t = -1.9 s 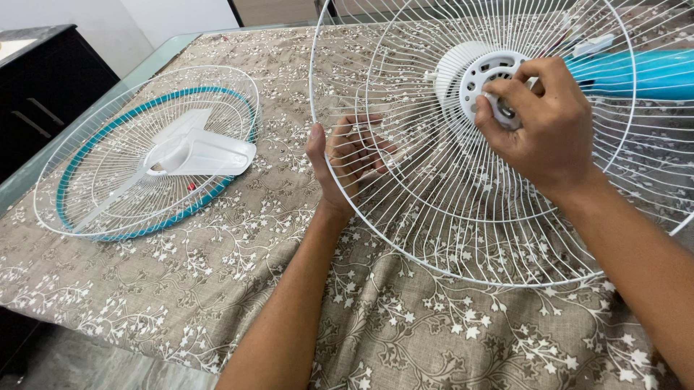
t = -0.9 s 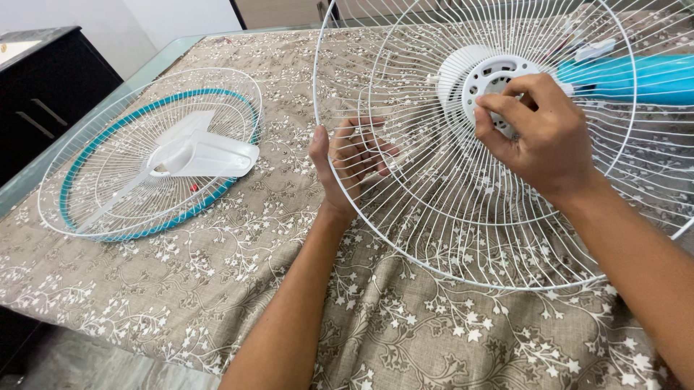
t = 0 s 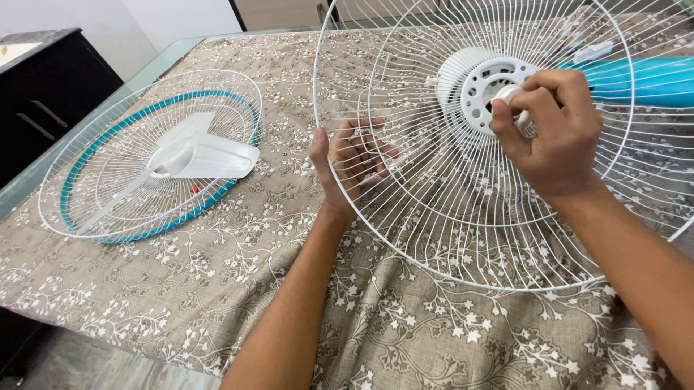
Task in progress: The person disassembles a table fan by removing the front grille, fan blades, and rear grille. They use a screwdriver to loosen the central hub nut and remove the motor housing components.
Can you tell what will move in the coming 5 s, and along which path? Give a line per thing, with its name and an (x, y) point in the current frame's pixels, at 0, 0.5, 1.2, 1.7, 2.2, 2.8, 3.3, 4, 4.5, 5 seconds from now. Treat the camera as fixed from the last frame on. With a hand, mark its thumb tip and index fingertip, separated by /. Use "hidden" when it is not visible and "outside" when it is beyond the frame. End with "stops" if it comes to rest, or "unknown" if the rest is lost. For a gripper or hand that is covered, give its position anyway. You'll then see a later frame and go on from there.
white plastic ring nut: (516, 110) (524, 98) (528, 85) (541, 73) (541, 80) (511, 89) (427, 124) (258, 122) (203, 147) (171, 203)
white wire rear fan grille: (501, 97) (497, 97) (493, 107) (498, 96) (504, 106) (517, 107) (513, 100) stops
left hand: (319, 130)/(378, 124) (318, 129)/(378, 123) (316, 136)/(370, 131) (321, 132)/(365, 136) (359, 133)/(360, 116) (338, 128)/(344, 123) (418, 134)/(402, 102) (251, 124)/(230, 119) (234, 139)/(192, 146) (256, 142)/(226, 132)
right hand: (498, 108)/(517, 113) (509, 84)/(521, 81) (491, 99)/(506, 77) (505, 90)/(516, 65) (510, 92)/(517, 72) (476, 105)/(515, 48) (417, 158)/(438, 91) (418, 162)/(428, 113) (422, 163)/(428, 120) (423, 159)/(429, 120)

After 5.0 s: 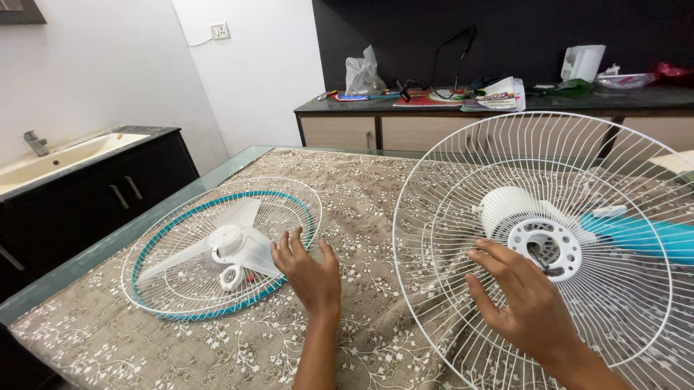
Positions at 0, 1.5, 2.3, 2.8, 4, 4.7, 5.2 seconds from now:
white wire rear fan grille: (543, 249) (548, 284) (427, 190) (321, 187) (227, 234) stops
left hand: (321, 244)/(299, 232) (406, 252)/(420, 237) (334, 247)/(337, 227) (276, 260)/(261, 254) (301, 245)/(260, 278) (501, 326)/(486, 269) (506, 335)/(491, 302)
right hand: (468, 284)/(474, 254) outside (637, 197)/(634, 197) (508, 274)/(525, 241) (504, 277)/(522, 239) (604, 283)/(605, 234) (601, 321)/(604, 305)

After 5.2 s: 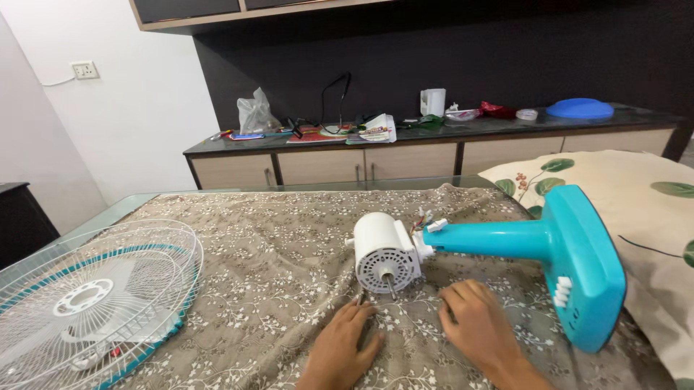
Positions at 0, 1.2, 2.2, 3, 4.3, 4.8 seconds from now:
small green screwdriver: hidden (533, 372) (434, 272) (453, 279) (407, 294) (405, 293)
left hand: (380, 336)/(369, 309) (389, 334)/(378, 306) (367, 272)/(364, 279) (386, 301)/(363, 253) (376, 285)/(376, 254) (380, 285)/(367, 248)
right hand: (443, 305)/(443, 292) outside/(536, 365) (427, 275)/(432, 258) (432, 274)/(429, 262) (400, 293)/(400, 279) (398, 293)/(398, 279)

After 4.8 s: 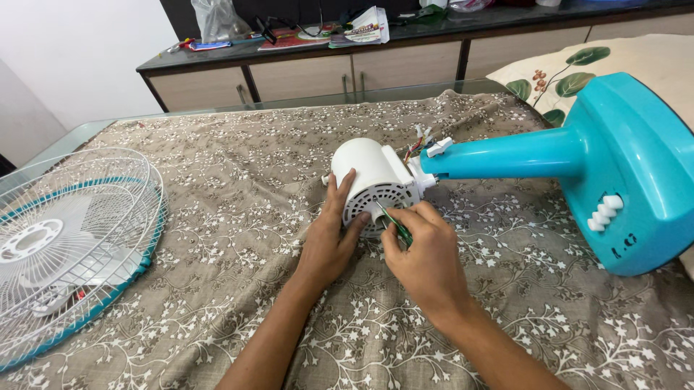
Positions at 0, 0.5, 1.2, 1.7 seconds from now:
right hand: (389, 226)/(388, 208) (388, 226)/(395, 221) (391, 223)/(390, 219) (390, 226)/(391, 216)

